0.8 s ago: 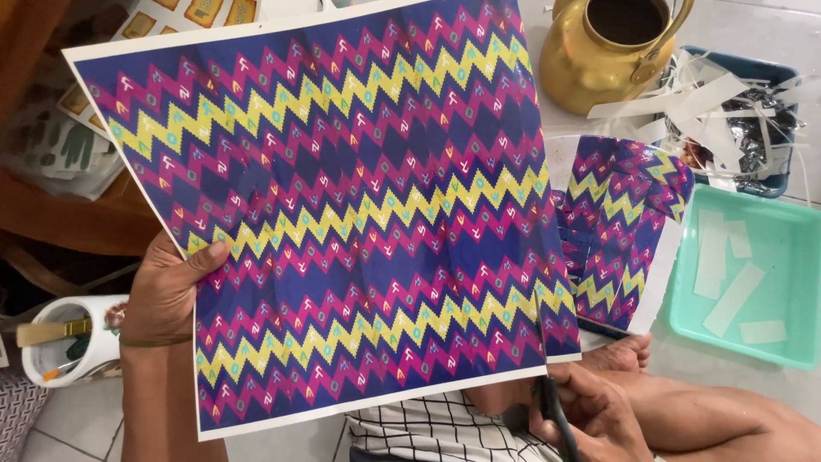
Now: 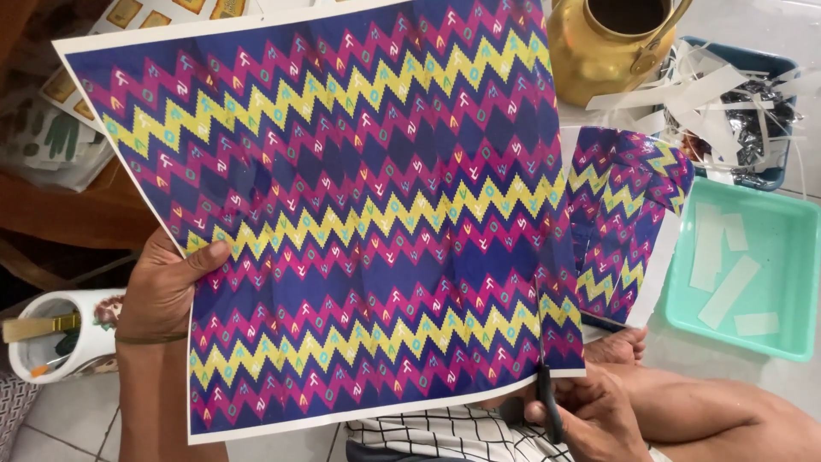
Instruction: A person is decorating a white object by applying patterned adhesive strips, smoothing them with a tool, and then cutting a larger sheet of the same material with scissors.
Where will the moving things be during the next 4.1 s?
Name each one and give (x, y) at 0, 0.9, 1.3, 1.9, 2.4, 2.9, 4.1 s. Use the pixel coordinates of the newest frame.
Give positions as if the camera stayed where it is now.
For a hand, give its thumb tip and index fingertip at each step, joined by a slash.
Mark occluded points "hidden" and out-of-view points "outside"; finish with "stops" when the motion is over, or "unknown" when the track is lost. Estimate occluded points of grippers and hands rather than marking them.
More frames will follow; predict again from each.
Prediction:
large purple and yellow zigzag patterned sheet: (355, 216) (356, 221) (356, 207) (352, 187) (345, 189) (345, 193) (348, 212)
black-handled scissors: (545, 382) (547, 388) (597, 426) (573, 344) (549, 314) (556, 328) (555, 336)
left hand: (223, 243)/(225, 200) (231, 242)/(237, 205) (236, 227)/(242, 188) (223, 203)/(228, 168) (203, 209)/(207, 169) (216, 218)/(213, 167) (223, 235)/(223, 187)
right hand: (527, 408)/(535, 406) (527, 401)/(528, 373) outside/(564, 431) (636, 372)/(572, 331) (549, 365)/(519, 317) (537, 324)/(512, 279) (531, 328)/(507, 292)

